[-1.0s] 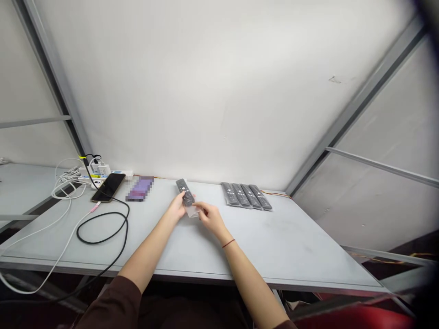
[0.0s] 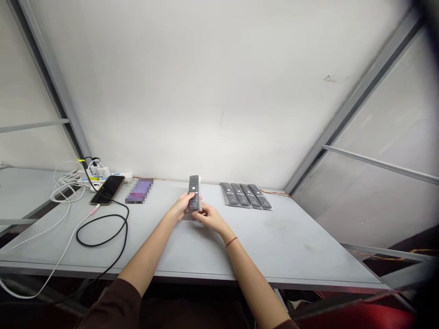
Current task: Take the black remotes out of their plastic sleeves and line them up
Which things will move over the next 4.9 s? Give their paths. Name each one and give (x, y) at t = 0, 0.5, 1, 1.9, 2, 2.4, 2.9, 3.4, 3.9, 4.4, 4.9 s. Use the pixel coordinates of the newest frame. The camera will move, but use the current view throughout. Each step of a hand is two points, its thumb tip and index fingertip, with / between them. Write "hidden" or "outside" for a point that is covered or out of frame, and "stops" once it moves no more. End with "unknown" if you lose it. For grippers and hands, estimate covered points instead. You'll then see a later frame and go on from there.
black remote in a clear sleeve: (193, 193) (199, 192) (205, 190) (268, 187) (271, 189) (271, 193) (271, 198) stops
left hand: (195, 194)/(199, 194) (202, 198)/(201, 195) (203, 198)/(200, 189) (195, 200)/(196, 196) (197, 201)/(197, 198) (196, 200)/(197, 199) (199, 206)/(197, 211) (200, 208)/(196, 215) stops
right hand: (194, 213)/(191, 213) (199, 204)/(197, 209) (200, 204)/(202, 202) (273, 190)/(268, 193) (276, 191)/(273, 192) unknown

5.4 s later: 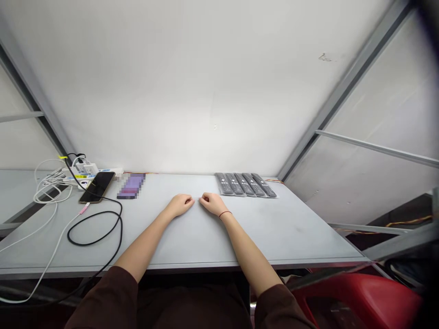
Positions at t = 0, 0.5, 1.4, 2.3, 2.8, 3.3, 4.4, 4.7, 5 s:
black remote: (224, 184) (224, 184) (203, 189) (189, 212) (195, 210) (197, 208) (197, 207) (192, 196) (184, 195)
clear plastic sleeve: (224, 184) (224, 184) (204, 192) (173, 174) (163, 185) hidden (156, 194) stops
left hand: (194, 200)/(190, 207) (194, 201)/(190, 207) (195, 195)/(195, 204) (167, 173)/(175, 169) (154, 174)/(156, 174) unknown
right hand: (201, 199)/(202, 205) (217, 189)/(224, 183) (206, 190)/(203, 188) (180, 212)/(182, 213) (187, 206)/(190, 207) (189, 202)/(192, 205) (191, 196)/(192, 202) (192, 186)/(185, 192) (189, 190)/(178, 202)

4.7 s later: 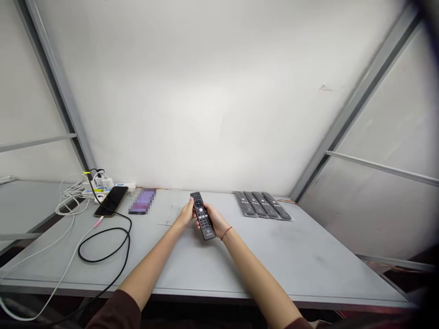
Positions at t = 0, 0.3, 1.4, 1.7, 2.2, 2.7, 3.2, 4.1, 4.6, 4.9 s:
black remote: (202, 216) (194, 214) (199, 204) (201, 205) (202, 204) (192, 206) (193, 217) (187, 203) (185, 201) (185, 199)
left hand: (193, 197)/(200, 204) (187, 196)/(197, 199) (202, 204)/(203, 206) (201, 203)/(204, 204) (202, 204)/(205, 205) (194, 203)/(194, 208) (196, 213)/(195, 214) (189, 213)/(188, 215) (186, 211)/(187, 213) (186, 210)/(186, 212)
right hand: (202, 204)/(195, 211) (199, 209)/(188, 221) (197, 214)/(201, 212) (200, 208)/(197, 216) (199, 210)/(197, 212) (202, 218)/(203, 217) (203, 217)/(204, 218) (203, 219)/(203, 218) (201, 223)/(199, 220) (202, 223)/(199, 220)

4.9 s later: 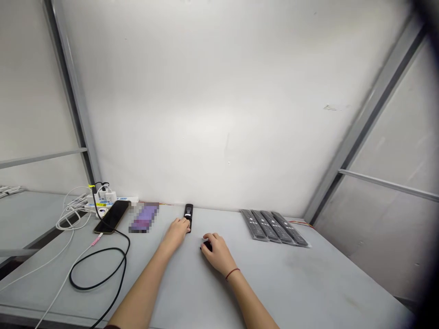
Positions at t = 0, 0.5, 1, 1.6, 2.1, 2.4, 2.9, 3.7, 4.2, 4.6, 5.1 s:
black remote: (253, 225) (253, 225) (253, 225) (253, 225) (253, 225) (252, 222) (239, 229) (193, 228) (195, 233) (204, 233) (203, 234)
clear plastic sleeve: (253, 225) (253, 225) (253, 225) (253, 225) (253, 225) (251, 222) (237, 230) (192, 223) (184, 218) (164, 219) (172, 227)
black battery cover: (206, 246) (200, 250) (189, 243) (185, 238) stops
left hand: (189, 228)/(189, 230) (179, 219)/(182, 216) (178, 227)/(180, 222) (178, 227)/(180, 221) (177, 227)/(180, 221) (177, 225)/(180, 220) (188, 221)/(194, 218) (183, 208)/(198, 210) (175, 206)/(182, 204) (156, 203)/(161, 203) (172, 218)/(170, 209)
right hand: (205, 245)/(202, 240) (198, 247)/(197, 246) (193, 251)/(188, 243) (188, 252)/(185, 238) (237, 228)/(241, 220) (251, 232)/(253, 229) (228, 227)/(231, 232) (191, 256)/(192, 249) (195, 260)/(196, 248) (204, 250)/(208, 246) (203, 251)/(207, 248)

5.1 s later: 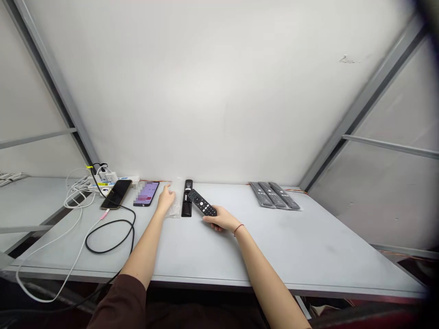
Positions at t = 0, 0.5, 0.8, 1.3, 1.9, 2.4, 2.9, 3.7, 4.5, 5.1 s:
black remote: (203, 204) (203, 204) (202, 205) (202, 199) (201, 199) (203, 194) (197, 185) (209, 216) (198, 192) (197, 192)
black battery cover: hidden hidden hidden hidden hidden hidden (211, 215) (221, 213) (212, 211) (206, 216)
left hand: (174, 193)/(171, 185) (177, 193)/(175, 186) (181, 198)/(181, 193) unknown
right hand: (203, 219)/(208, 216) (203, 219)/(207, 216) (203, 219)/(207, 216) (201, 212)/(203, 210) (199, 206)/(200, 204) (204, 199)/(201, 207) (207, 203)/(206, 205) (218, 204)/(221, 201) (208, 211)/(210, 201) (208, 222)/(200, 212)

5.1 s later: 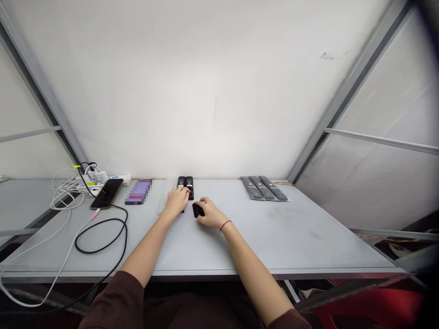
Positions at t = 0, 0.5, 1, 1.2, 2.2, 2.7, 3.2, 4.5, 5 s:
black remote: (251, 187) (251, 187) (251, 187) (251, 187) (245, 188) (223, 185) (187, 181) (192, 194) (197, 192)
clear plastic sleeve: (251, 187) (251, 187) (251, 187) (251, 187) (243, 191) (223, 190) (188, 190) (159, 195) (167, 196)
black battery cover: (198, 210) (190, 207) stops
left hand: (188, 193)/(190, 193) (178, 200)/(180, 198) (179, 201)/(179, 197) (178, 200)/(180, 196) (185, 193)/(189, 188) (194, 194)/(197, 192) (183, 180)/(193, 182) (154, 180)/(157, 180) (168, 188)/(163, 179)
right hand: (200, 216)/(193, 207) (192, 211)/(188, 205) (191, 211)/(188, 204) (197, 204)/(196, 197) (239, 191)/(245, 191) (220, 187)/(221, 191) (189, 204)/(187, 201) (193, 209)/(197, 208) (196, 206)/(200, 204)

